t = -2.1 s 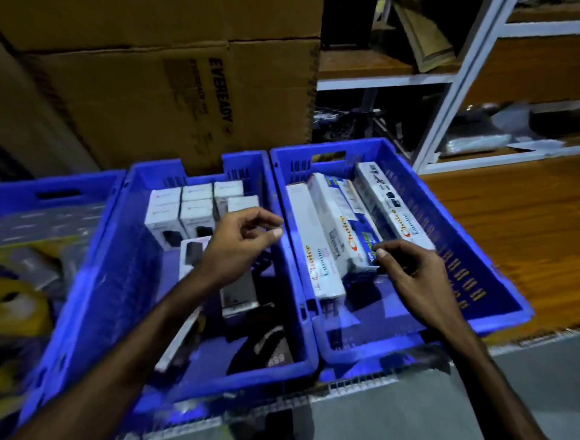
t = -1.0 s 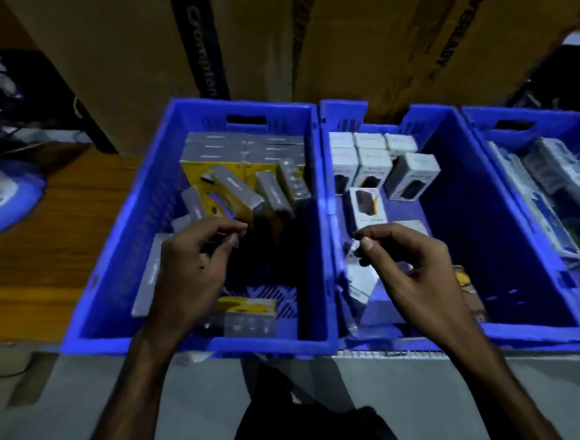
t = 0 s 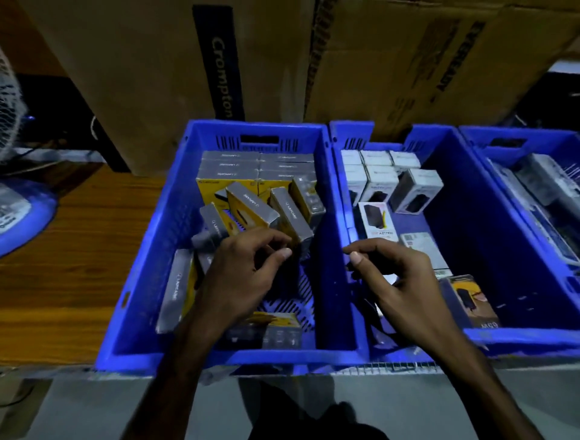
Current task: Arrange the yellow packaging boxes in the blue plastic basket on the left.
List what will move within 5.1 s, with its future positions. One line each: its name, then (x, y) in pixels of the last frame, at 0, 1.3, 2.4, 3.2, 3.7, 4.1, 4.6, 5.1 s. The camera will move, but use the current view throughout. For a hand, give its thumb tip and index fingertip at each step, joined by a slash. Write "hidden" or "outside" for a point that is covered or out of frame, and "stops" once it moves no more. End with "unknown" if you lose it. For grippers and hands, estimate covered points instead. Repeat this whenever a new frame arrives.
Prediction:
yellow and grey packaging box: (307, 200) (288, 190) (289, 237) (246, 188) (232, 203) (265, 202) (280, 201) (280, 200)
yellow and grey packaging box: (250, 209) (240, 209) (247, 273) stops
left hand: (286, 249)/(290, 239) (217, 215)/(220, 216) (220, 214)/(222, 214) (202, 191)/(194, 164) (204, 214)/(193, 186) (249, 201)/(245, 171) (267, 200)/(258, 182) (267, 200)/(256, 188)
right hand: (354, 255)/(347, 255) (256, 226)/(278, 205) (276, 265)/(285, 225) (281, 197)/(270, 193) (275, 218)/(272, 194) (318, 232)/(337, 203) (324, 232)/(338, 203) (330, 245)/(339, 202)

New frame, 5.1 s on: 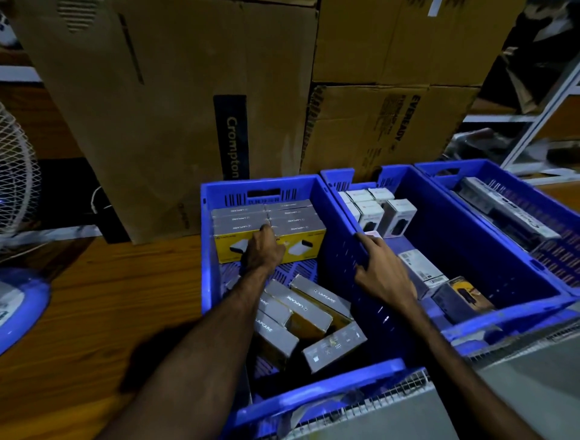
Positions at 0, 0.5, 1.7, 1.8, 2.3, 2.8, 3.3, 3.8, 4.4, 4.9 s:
yellow and grey packaging box: (299, 242) (301, 264) stops
yellow and grey packaging box: (321, 298) (321, 298) (318, 247) (320, 243) (317, 238) (258, 231) (248, 239) (248, 247) (248, 252) (241, 256)
yellow and grey packaging box: (299, 309) (299, 309) (299, 309) (299, 309) (299, 309) (299, 309) (299, 309) (299, 309) (299, 309) (310, 320)
left hand: (285, 244)/(272, 236) (314, 271)/(304, 265) (298, 237)/(295, 219) (300, 233)/(288, 218) (321, 247)/(313, 232) (252, 227)/(252, 204) (247, 233)/(243, 221) (237, 234)/(243, 229) (248, 242)/(252, 238) (296, 318)/(309, 300)
right hand: (360, 271)/(357, 234) (365, 270)/(358, 234) (339, 255)/(350, 242) (339, 253)/(353, 242) (329, 276)/(333, 255) (347, 257)/(353, 236) (348, 258)/(353, 239) stops

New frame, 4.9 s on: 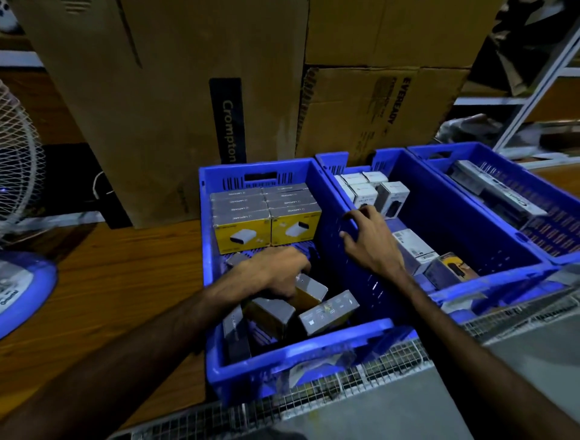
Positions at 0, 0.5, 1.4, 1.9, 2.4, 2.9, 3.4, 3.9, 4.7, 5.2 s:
yellow and grey packaging box: (306, 290) (302, 247) (304, 221) (305, 222) (303, 230) (302, 234) stops
yellow and grey packaging box: (237, 261) (237, 261) (237, 261) (237, 261) (237, 261) (237, 261) (271, 280) (283, 267) (306, 218) (311, 220)
left hand: (293, 290)/(305, 274) (306, 241)/(303, 227) (299, 224)/(288, 200) (298, 220)/(286, 204) (300, 232)/(286, 213) (297, 236)/(286, 212) (262, 279)/(267, 261) (268, 261)/(276, 245) (275, 231)/(271, 206) (312, 234)/(312, 232)
right hand: (341, 233)/(346, 218) (321, 238)/(330, 220) (348, 227)/(353, 199) (346, 229)/(348, 206) (346, 230)/(347, 208) (346, 230)/(346, 211) (342, 233)/(341, 218) (338, 233)/(339, 224) (329, 240)/(336, 223) (337, 241)/(348, 226)

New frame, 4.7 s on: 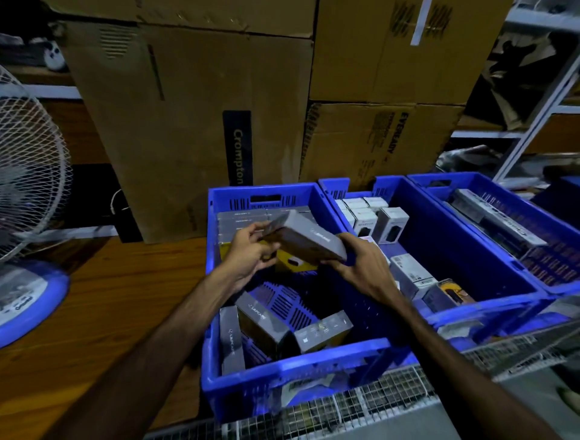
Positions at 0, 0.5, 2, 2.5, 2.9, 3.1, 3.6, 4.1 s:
yellow and grey packaging box: (304, 239) (307, 240) (250, 246) (251, 252) (252, 257) (252, 257) (244, 260) (244, 260)
yellow and grey packaging box: (263, 322) (263, 322) (263, 322) (263, 322) (263, 322) (263, 322) (267, 328) (282, 265)
left hand: (275, 250)/(273, 226) (309, 254)/(309, 252) (248, 237)/(244, 230) (242, 240)/(247, 234) (248, 245)/(252, 243) (246, 252)/(249, 245) (257, 324)/(268, 302) (271, 260)/(271, 251)
right hand: (326, 261)/(333, 244) (333, 262)/(344, 248) (334, 254)/(341, 232) (335, 253)/(343, 235) (335, 253)/(342, 236) (336, 254)/(343, 236) (337, 254)/(343, 238) (320, 255)/(326, 243)

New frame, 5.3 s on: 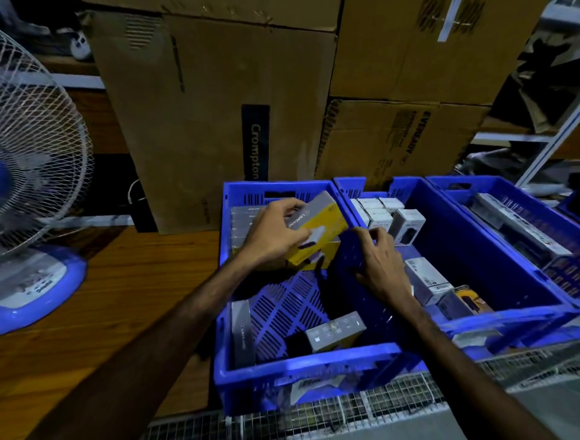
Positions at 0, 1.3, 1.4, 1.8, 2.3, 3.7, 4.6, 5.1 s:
yellow and grey packaging box: (313, 228) (319, 254) (321, 254) (324, 256) (344, 248) stops
yellow and grey packaging box: (334, 333) (334, 333) (334, 333) (334, 333) (339, 328) (324, 263) (322, 266) (327, 269)
left hand: (312, 232)/(308, 209) (324, 261)/(321, 245) (324, 262)/(322, 244) (332, 259)/(329, 227) (338, 345)/(329, 322) (310, 268)/(309, 247) (311, 267)/(314, 253) (314, 272)/(316, 251)
right hand: (349, 270)/(355, 232) (373, 260)/(366, 232) (372, 259)/(365, 233) (371, 260)/(365, 235) (373, 259)/(365, 236) (331, 270)/(338, 245) (375, 230)/(371, 231) (373, 230)/(369, 238)

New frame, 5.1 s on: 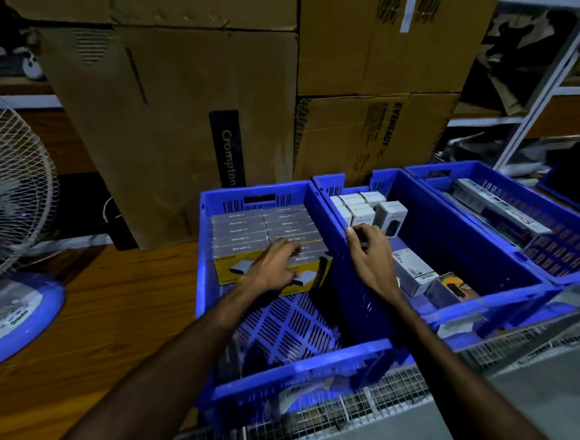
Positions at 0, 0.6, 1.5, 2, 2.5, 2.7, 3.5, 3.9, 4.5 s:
yellow and grey packaging box: (229, 360) (229, 360) (250, 359) (281, 315) (239, 286) (229, 288) (167, 269) (222, 263) (245, 255)
left hand: (297, 275)/(298, 253) (250, 333)/(270, 303) (259, 337)/(272, 328) (265, 305)/(265, 279) (266, 288)/(255, 265) (262, 288)/(257, 263) (245, 253)/(241, 226) (253, 258)/(259, 237) (246, 259)/(250, 252)
right hand: (350, 227)/(348, 236) (348, 230)/(348, 241) (347, 232)/(348, 239) (339, 236)/(341, 241) (306, 280)/(312, 241) (297, 286)/(306, 259) (286, 291)/(298, 255) (349, 276)/(357, 249) (353, 274)/(359, 253)

